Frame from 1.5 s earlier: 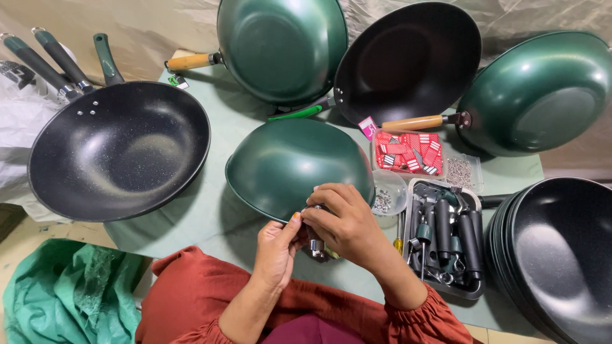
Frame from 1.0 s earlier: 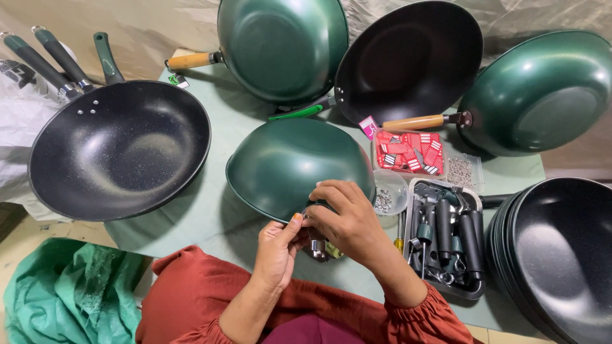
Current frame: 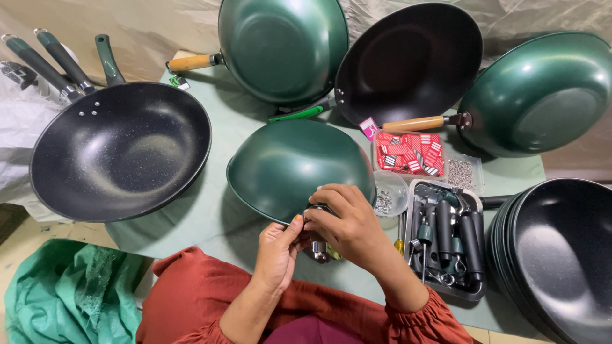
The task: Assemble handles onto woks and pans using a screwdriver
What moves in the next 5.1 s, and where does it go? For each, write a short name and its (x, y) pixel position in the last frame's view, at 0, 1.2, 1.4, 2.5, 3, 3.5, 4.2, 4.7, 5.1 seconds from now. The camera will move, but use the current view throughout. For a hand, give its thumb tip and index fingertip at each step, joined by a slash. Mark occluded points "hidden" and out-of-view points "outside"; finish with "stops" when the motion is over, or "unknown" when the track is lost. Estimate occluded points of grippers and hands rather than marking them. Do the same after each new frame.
right hand: (306, 218)/(310, 216) (308, 215)/(309, 211) (312, 213)/(308, 217) (311, 223)/(312, 204) (309, 214)/(308, 215) (316, 214)/(304, 209) (312, 218)/(314, 204) (306, 217)/(310, 216) (317, 212)/(314, 209)

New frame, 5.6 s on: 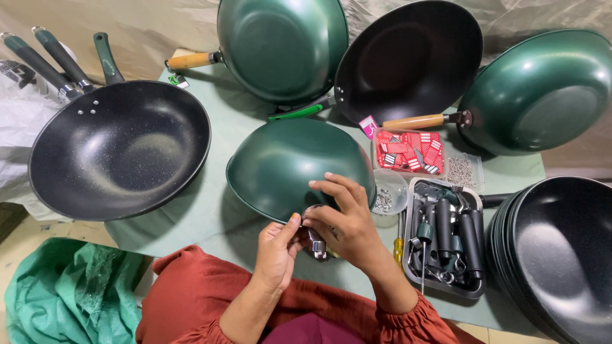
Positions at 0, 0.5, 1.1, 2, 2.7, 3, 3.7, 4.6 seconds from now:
right hand: (304, 216)/(309, 215) (312, 213)/(301, 213) (317, 215)/(322, 215) (317, 211)/(312, 203) (305, 215)/(313, 215) (316, 212)/(309, 209) (309, 211)/(311, 217) (319, 209)/(323, 213)

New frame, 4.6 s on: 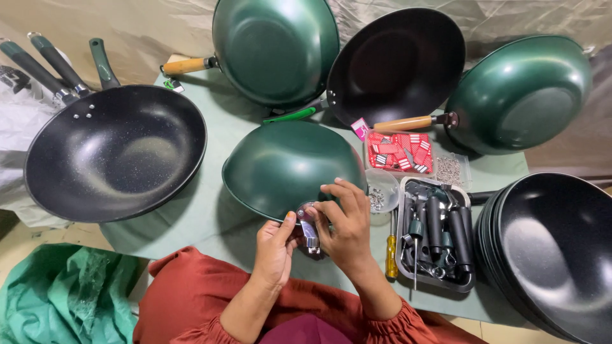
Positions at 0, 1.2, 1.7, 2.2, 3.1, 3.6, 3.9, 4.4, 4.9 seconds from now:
green wok with black speckled interior and metal bracket: (294, 171) (293, 170) (293, 170) (293, 170) (291, 171) (292, 170) (293, 171) (284, 166) (309, 160)
left hand: (291, 214)/(298, 219) (291, 213)/(294, 220) (292, 216)/(293, 216) (292, 217)/(292, 217) (290, 217)/(291, 209) (289, 215)/(290, 209) (292, 215)/(291, 210) (312, 219)/(315, 213) (361, 197)/(364, 191)
right hand: (314, 204)/(318, 209) (326, 207)/(326, 208) (319, 206)/(314, 205) (315, 205)/(315, 207) (327, 212)/(322, 214) (320, 214)/(325, 217) (325, 225)/(335, 190) (320, 218)/(356, 177) (322, 221)/(347, 194)

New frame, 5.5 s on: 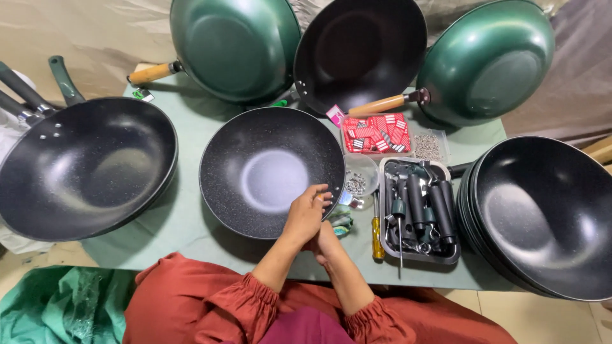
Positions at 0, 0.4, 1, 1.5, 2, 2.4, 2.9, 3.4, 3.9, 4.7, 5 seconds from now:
green wok with black speckled interior and metal bracket: (273, 173) (273, 176) (276, 178) (274, 178) (270, 172) (270, 172) (270, 172) (263, 184) stops
yellow-handled screwdriver: (377, 227) (377, 227) (377, 227) (377, 227) (352, 250) (371, 181) (303, 150) (291, 187) (301, 189) stops
crumpled green patterned rag: (340, 225) (332, 228) (340, 225) (346, 216) (323, 235) stops
left hand: (317, 198)/(326, 186) (328, 199)/(335, 187) (336, 220)/(340, 203) (347, 207)/(346, 191) (346, 221)/(343, 205) (369, 185)/(376, 170) (305, 167)/(304, 155) (288, 194)/(284, 189) (293, 198)/(291, 192) (287, 192)/(285, 181) (287, 191)/(286, 181)
right hand: (303, 219)/(313, 213) (320, 232)/(327, 225) (355, 221)/(353, 214) (356, 214)/(357, 211) (368, 219)/(361, 207) (373, 164)/(383, 154) (351, 113)/(345, 105) (344, 193)/(341, 182) (349, 195)/(345, 183) stops

